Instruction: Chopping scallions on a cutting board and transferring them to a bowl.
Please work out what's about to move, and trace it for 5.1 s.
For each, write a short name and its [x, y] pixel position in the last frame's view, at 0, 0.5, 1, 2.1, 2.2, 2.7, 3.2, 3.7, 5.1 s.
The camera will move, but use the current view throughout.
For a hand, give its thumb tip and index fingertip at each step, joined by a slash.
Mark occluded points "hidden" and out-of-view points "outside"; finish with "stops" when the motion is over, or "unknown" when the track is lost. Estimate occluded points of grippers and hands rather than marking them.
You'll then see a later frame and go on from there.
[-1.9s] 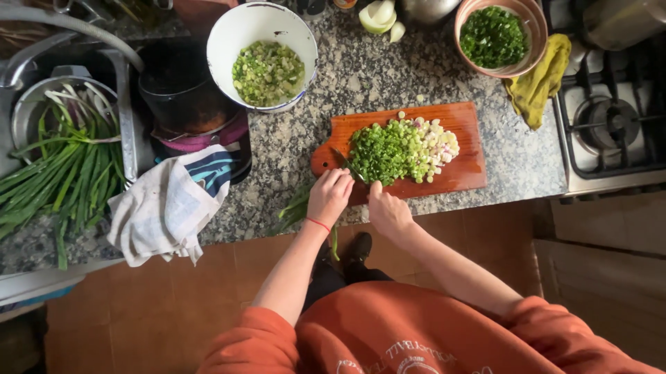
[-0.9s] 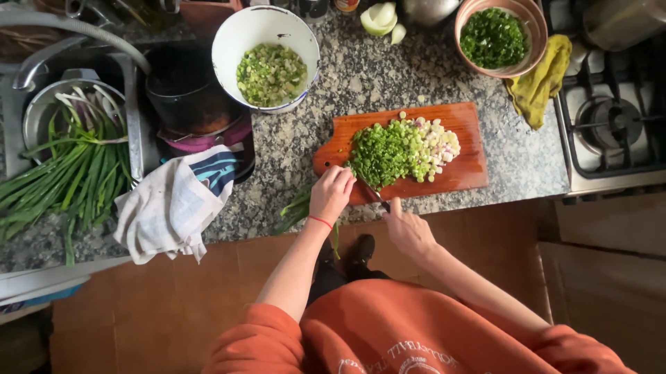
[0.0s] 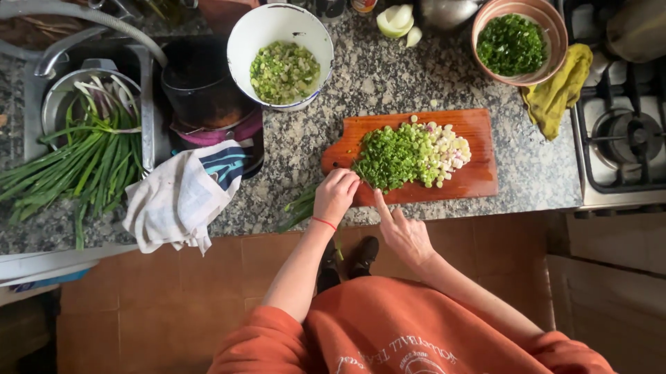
kitchen knife: [365, 181] [365, 182] [364, 183] [373, 167] [375, 167] [367, 174] [371, 177] [365, 173] [369, 179]
right hand: [387, 222]/[381, 191] [384, 220]/[379, 189] [389, 219]/[378, 191] [391, 203]/[383, 176] [396, 204]/[389, 176] [390, 209]/[379, 182] [394, 209]/[384, 182] [389, 208]/[377, 182] [392, 215]/[384, 187]

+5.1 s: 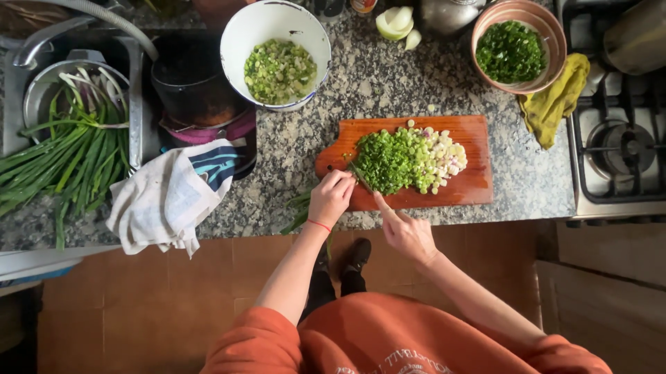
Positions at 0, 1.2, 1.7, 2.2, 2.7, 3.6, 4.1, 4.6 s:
kitchen knife: [363, 182] [366, 175] [357, 172] [362, 178] [360, 177] [360, 175] [364, 180] [351, 165]
right hand: [386, 219]/[378, 191] [388, 210]/[382, 182] [377, 208]/[368, 181] [382, 213]/[373, 186] [381, 213]/[372, 186] [380, 210]/[372, 184] [385, 216]/[378, 188] [372, 202]/[364, 176]

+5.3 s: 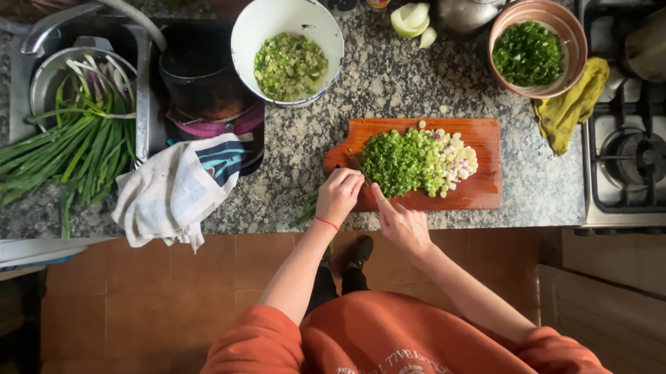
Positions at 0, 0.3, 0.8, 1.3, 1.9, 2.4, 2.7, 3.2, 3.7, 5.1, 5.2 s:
kitchen knife: [363, 173] [371, 187] [368, 179] [360, 169] [365, 180] [374, 188] [366, 177] [364, 178] [363, 177] [358, 169] [364, 179]
right hand: [383, 211]/[375, 184] [393, 223]/[385, 196] [387, 215]/[380, 188] [378, 207]/[371, 181] [386, 218]/[379, 190] [395, 225]/[388, 197] [385, 217]/[379, 188] [388, 220]/[379, 192] [383, 217]/[376, 189] [377, 209]/[368, 182] [386, 219]/[378, 193]

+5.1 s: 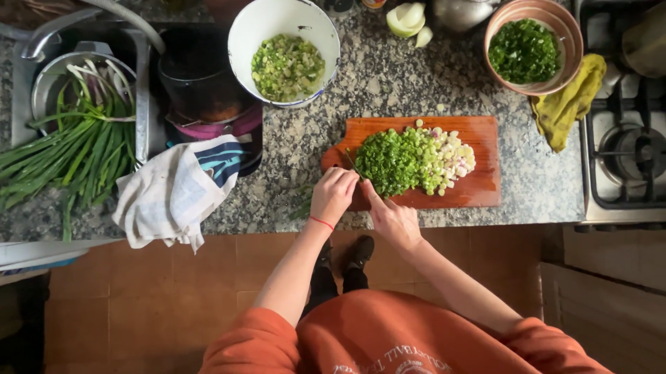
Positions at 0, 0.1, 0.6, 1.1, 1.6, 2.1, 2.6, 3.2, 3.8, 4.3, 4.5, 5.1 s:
kitchen knife: [356, 169] [362, 179] [359, 178] [365, 181] [357, 169] [363, 180] [354, 172] [358, 181] [364, 177] [355, 170] [360, 181] [355, 175]
right hand: [375, 209]/[366, 181] [384, 219]/[376, 192] [378, 215]/[370, 186] [386, 218]/[379, 190] [376, 203]/[369, 176] [382, 217]/[375, 189] [373, 209]/[365, 182] [378, 217]/[370, 190] [385, 214]/[376, 186] [373, 206]/[365, 179] [385, 219]/[375, 191] [379, 216]/[370, 188]

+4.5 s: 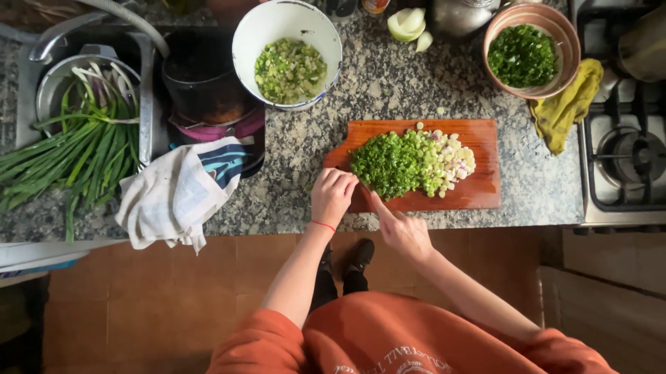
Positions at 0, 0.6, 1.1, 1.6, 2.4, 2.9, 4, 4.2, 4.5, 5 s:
kitchen knife: [361, 182] [356, 177] [367, 175] [362, 179] [367, 183] [353, 172] [366, 186] [364, 180] [364, 182] [373, 193]
right hand: [385, 220]/[375, 192] [380, 217]/[371, 188] [389, 213]/[383, 187] [385, 214]/[377, 188] [392, 219]/[383, 193] [376, 211]/[367, 184] [390, 222]/[382, 196] [387, 216]/[379, 188] [386, 219]/[378, 191] [397, 231]/[387, 201]

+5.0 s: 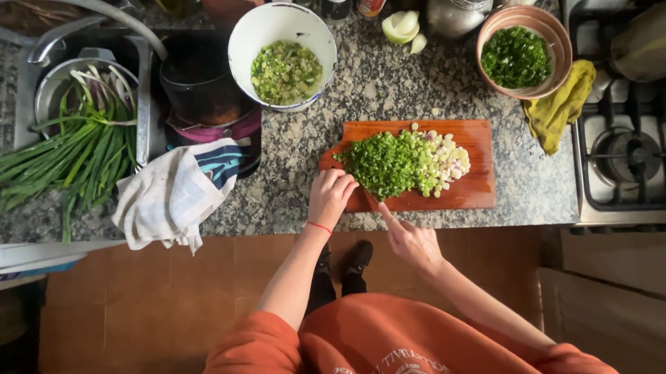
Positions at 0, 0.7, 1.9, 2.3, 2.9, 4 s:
kitchen knife: [368, 193] [354, 178] [359, 181] [350, 175] [358, 187] [355, 186]
right hand: [393, 231]/[383, 201] [380, 219]/[370, 190] [381, 216]/[373, 190] [372, 212]/[364, 186] [380, 223]/[372, 195] [380, 225]/[370, 197]

